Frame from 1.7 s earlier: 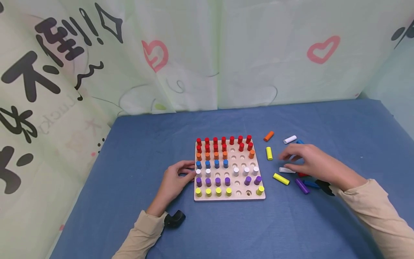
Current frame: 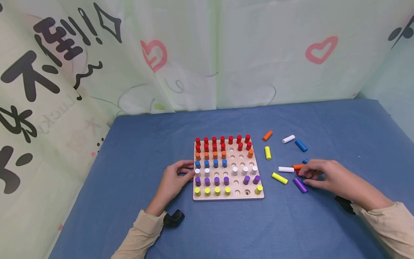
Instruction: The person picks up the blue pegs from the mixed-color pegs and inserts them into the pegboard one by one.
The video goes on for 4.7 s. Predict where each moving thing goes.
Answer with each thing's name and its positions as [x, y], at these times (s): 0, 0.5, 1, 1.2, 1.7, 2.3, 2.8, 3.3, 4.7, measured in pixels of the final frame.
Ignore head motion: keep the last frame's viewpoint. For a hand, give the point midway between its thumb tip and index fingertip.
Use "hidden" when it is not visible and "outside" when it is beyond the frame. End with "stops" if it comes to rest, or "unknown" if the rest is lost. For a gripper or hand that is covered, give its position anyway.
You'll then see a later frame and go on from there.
blue peg: [308, 183] [307, 182] [306, 179] [302, 177] [297, 173] hidden hidden hidden hidden
right hand: [305, 179] [306, 182] [305, 180] [302, 178] [297, 175] [292, 171] [285, 168] [282, 167] [264, 160]

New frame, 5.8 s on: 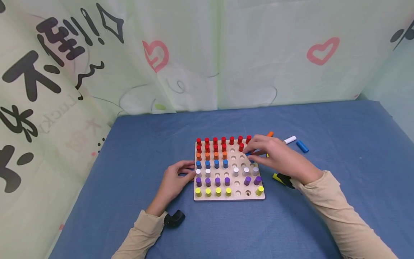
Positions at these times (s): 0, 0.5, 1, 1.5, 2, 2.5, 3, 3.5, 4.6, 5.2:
blue peg: [249, 154] [245, 154] [243, 154] [239, 155] [236, 157] [234, 159] [233, 161] stops
right hand: [251, 158] [248, 157] [245, 157] [242, 158] [238, 160] [237, 162] [235, 163] [236, 164] [241, 162] [252, 161]

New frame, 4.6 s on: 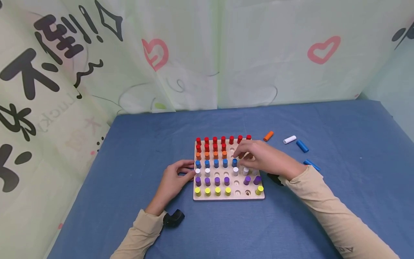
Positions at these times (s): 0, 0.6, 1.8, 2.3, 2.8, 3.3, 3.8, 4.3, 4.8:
right hand: [241, 162] [252, 161] [272, 159] [282, 160] [290, 161] [300, 162] [306, 162] [312, 162] [311, 164]

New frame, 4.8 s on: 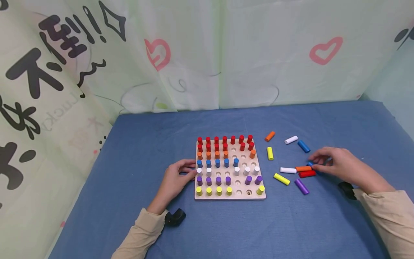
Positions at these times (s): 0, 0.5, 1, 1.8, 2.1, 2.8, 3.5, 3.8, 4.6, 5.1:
blue peg: [312, 165] [311, 165] [310, 162] [303, 157] [298, 156] [286, 153] [270, 154] [263, 154] [251, 157] [247, 158]
right hand: [313, 164] [312, 165] [311, 162] [305, 159] [300, 158] [288, 155] [273, 155] [267, 156] [256, 158] [250, 160]

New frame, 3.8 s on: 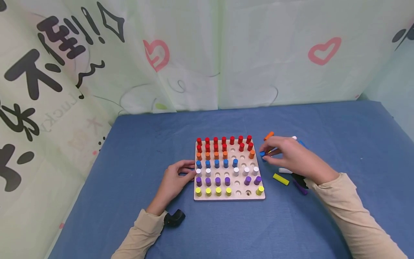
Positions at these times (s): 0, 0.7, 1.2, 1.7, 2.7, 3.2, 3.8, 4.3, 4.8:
blue peg: [263, 155] [251, 157] [246, 159] [243, 161] stops
right hand: [266, 156] [255, 159] [250, 160] [247, 161] [248, 163] [250, 162] [262, 158] [272, 154] [281, 153]

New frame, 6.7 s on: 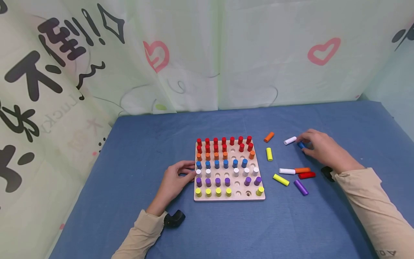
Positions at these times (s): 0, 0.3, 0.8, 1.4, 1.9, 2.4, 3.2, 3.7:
blue peg: [302, 146] [302, 147] [301, 146] [301, 144] [297, 146] [290, 146] [278, 151] [269, 154]
right hand: [303, 147] [303, 147] [303, 146] [302, 144] [298, 148] [292, 149] [280, 154] [272, 155]

